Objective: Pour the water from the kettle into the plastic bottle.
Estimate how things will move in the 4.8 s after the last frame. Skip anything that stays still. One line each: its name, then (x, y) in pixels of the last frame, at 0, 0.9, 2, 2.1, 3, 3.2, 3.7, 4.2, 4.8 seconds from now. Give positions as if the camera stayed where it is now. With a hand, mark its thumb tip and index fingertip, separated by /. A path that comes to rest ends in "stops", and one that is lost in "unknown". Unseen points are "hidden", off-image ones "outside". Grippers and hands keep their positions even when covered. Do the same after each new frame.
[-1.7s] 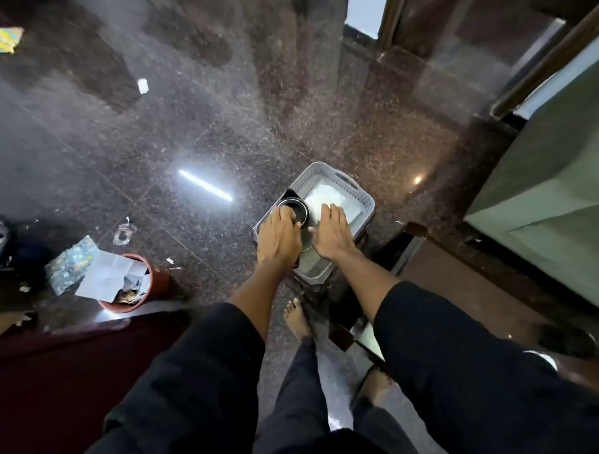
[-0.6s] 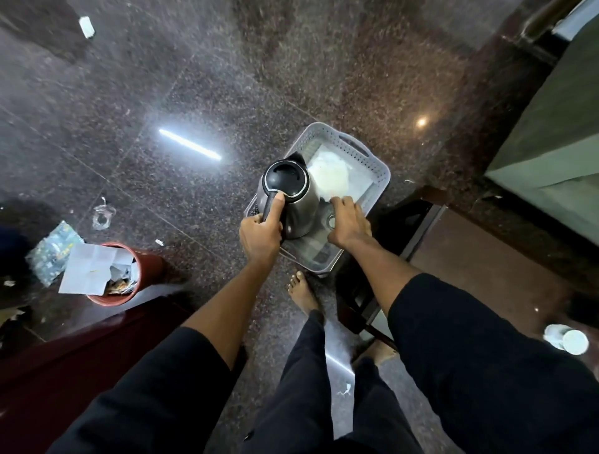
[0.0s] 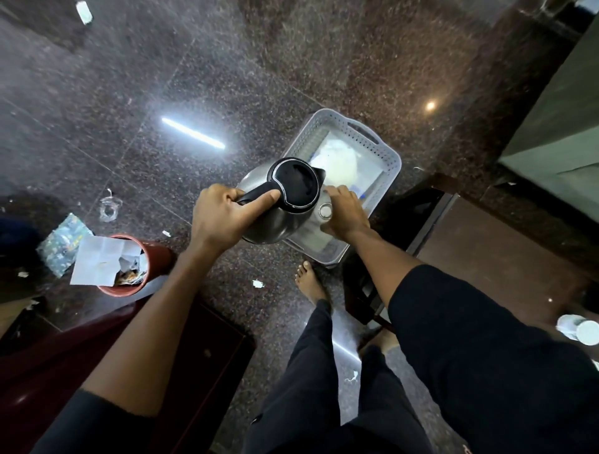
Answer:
steel kettle with black lid and handle: (279, 198) (270, 247) (269, 249) (268, 250) (263, 255) stops
left hand: (273, 190)/(236, 219) (296, 217)/(242, 240) (309, 211)/(261, 222) (309, 212)/(260, 223) (305, 213)/(255, 225) stops
right hand: (324, 230)/(326, 190) (317, 242)/(332, 203) (325, 241)/(344, 205) (325, 240)/(343, 205) (321, 243)/(336, 210) (325, 241)/(335, 213) (330, 239)/(339, 215) (330, 232)/(336, 208) (339, 230)/(343, 206)

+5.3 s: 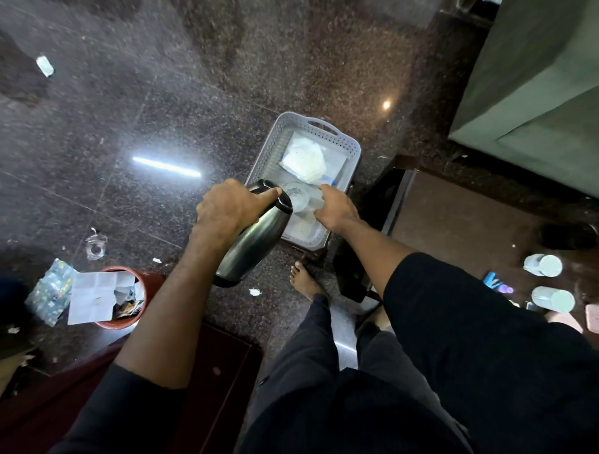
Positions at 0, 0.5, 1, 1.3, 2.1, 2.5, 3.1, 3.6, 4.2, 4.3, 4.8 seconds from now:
steel kettle with black lid and handle: (253, 234) (252, 228) (252, 197) (253, 177) (284, 184) (283, 192) stops
clear plastic bottle: (303, 198) (303, 199) (297, 198) (304, 197) (323, 194) (323, 197) (325, 198) (328, 196) (347, 205) (360, 209) (483, 235)
left hand: (282, 189)/(239, 204) (273, 197)/(235, 222) (224, 180)/(215, 221) (237, 180)/(222, 210) (283, 190)/(279, 206) (285, 205)/(281, 222) (251, 212)/(283, 218) (261, 213)/(286, 223) (314, 203)/(304, 187) (349, 223)/(347, 187) (508, 279)/(498, 230)
right hand: (316, 212)/(319, 192) (314, 213)/(316, 191) (297, 220)/(299, 178) (291, 216)/(286, 184) (316, 210)/(326, 180) (320, 212)/(324, 182) (322, 214)/(325, 185) (326, 213)/(328, 183) (344, 224)/(353, 194) (365, 228)/(369, 199) (505, 270)/(526, 238)

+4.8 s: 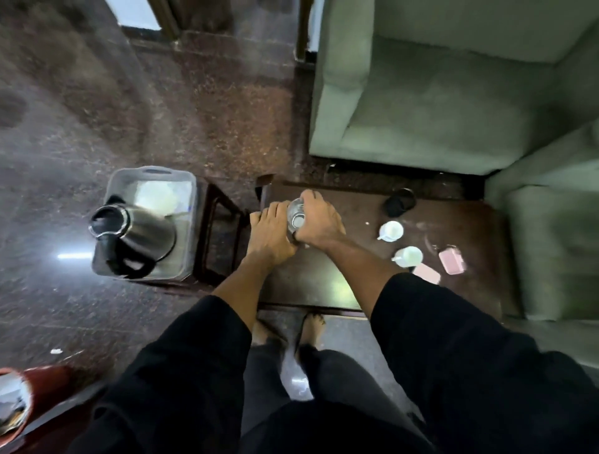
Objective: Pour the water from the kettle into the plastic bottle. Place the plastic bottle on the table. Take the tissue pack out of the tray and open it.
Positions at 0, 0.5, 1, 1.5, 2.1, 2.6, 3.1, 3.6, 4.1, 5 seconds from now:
clear plastic bottle: (298, 216) (355, 212) (361, 203) (356, 204) (361, 203) stops
clear tissue pack with blue zipper: (163, 198) (163, 198) (163, 198) (163, 198) (163, 198) (163, 198) (163, 198) (163, 198) (159, 186) (259, 178)
left hand: (304, 243)/(288, 206) (355, 232)/(352, 200) (372, 216)/(364, 193) (370, 213)/(358, 194) (351, 222)/(347, 189) (288, 217)/(285, 207) (181, 217)/(181, 210) (178, 205)/(171, 199) (170, 193)/(171, 192) (255, 188)/(255, 190)
right hand: (296, 236)/(303, 205) (357, 224)/(368, 199) (367, 212)/(374, 190) (361, 212)/(366, 191) (362, 213)/(376, 188) (295, 208)/(290, 199) (199, 214)/(194, 211) (189, 213)/(184, 208) (184, 181)/(193, 175) (276, 184)/(289, 171)

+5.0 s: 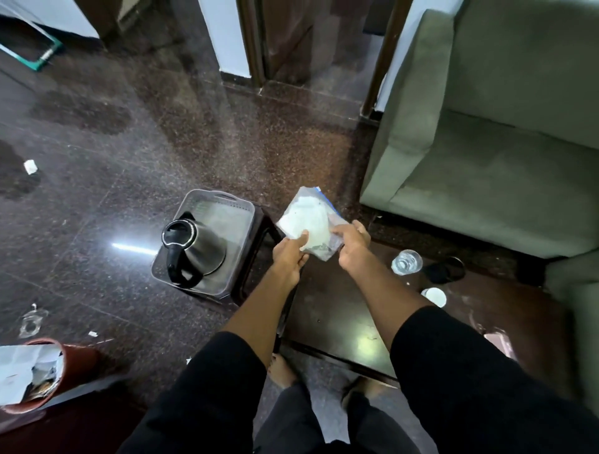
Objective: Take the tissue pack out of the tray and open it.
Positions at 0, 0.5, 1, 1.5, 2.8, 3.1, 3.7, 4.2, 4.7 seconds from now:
clear tissue pack with blue zipper: (313, 223) (381, 221) (400, 236) (382, 239) (381, 234) (387, 242) (403, 254) (423, 251) (431, 251)
left hand: (309, 232)/(308, 234) (353, 228)/(344, 220) (409, 219)/(385, 225) (376, 232)/(370, 238) (387, 215)/(391, 217) (390, 219)/(392, 219) (399, 234)/(399, 234) (414, 229)/(413, 229) (409, 232)/(416, 230)
right hand: (329, 233)/(342, 222) (417, 227)/(421, 229) (401, 249)/(399, 239) (405, 247)/(402, 242) (386, 244)/(383, 238) (394, 265)/(390, 256) (409, 252)/(410, 249) (417, 247)/(419, 244) (427, 243)/(425, 244)

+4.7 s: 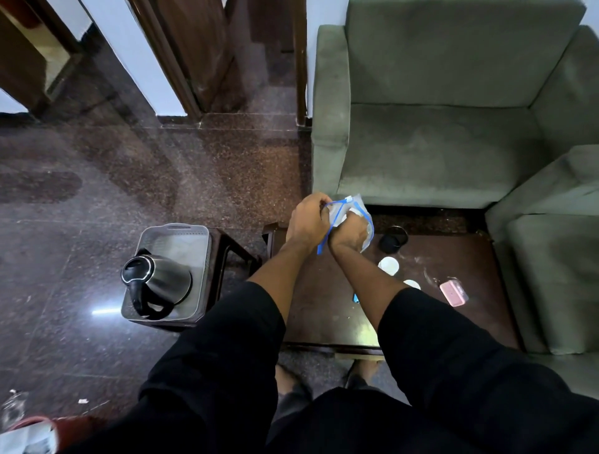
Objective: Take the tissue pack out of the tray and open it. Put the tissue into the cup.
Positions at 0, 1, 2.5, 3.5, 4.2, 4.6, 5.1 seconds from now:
clear tissue pack with blue zipper: (346, 221) (332, 233) (334, 241) (318, 260) stops
white tissue: hidden hidden (392, 237) (361, 258) (398, 245) stops
left hand: (323, 211)/(329, 208) (314, 222)/(319, 219) (328, 222)/(328, 220) (352, 245)/(349, 244) (394, 241)/(394, 232) (385, 233)/(386, 231) (386, 235)/(391, 229)
right hand: (343, 215)/(344, 217) (326, 243)/(323, 242) (406, 239)/(405, 233) (371, 251)/(369, 246) (409, 245)/(411, 234) (411, 238)/(408, 235) (406, 236)/(406, 236)

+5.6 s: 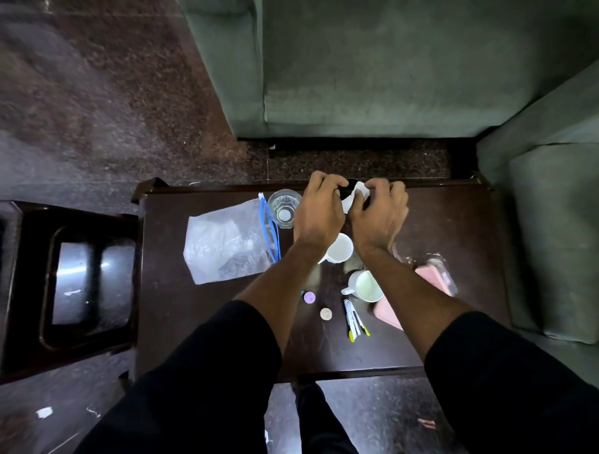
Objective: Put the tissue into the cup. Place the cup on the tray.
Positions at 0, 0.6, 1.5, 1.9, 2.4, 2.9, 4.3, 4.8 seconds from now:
clear tissue pack with blue zipper: (230, 241) (234, 239) (209, 235) stops
white mug: (339, 248) (339, 248) (339, 248) (339, 248) (339, 248) (332, 250) (132, 293) outside
white mug: (366, 286) (366, 286) (366, 286) (366, 286) (363, 284) (351, 275) (188, 283) outside
left hand: (332, 193)/(342, 184) (223, 256)/(224, 236) (197, 260)/(199, 233) (257, 278)/(264, 273) (324, 270)/(319, 256) (325, 265)/(315, 264) (119, 323)/(129, 324) outside
right hand: (359, 193)/(368, 188) (253, 257)/(269, 256) (215, 253)/(223, 235) (277, 274)/(277, 270) (347, 296)/(378, 282) (342, 295)/(350, 258) (163, 310)/(186, 277) outside

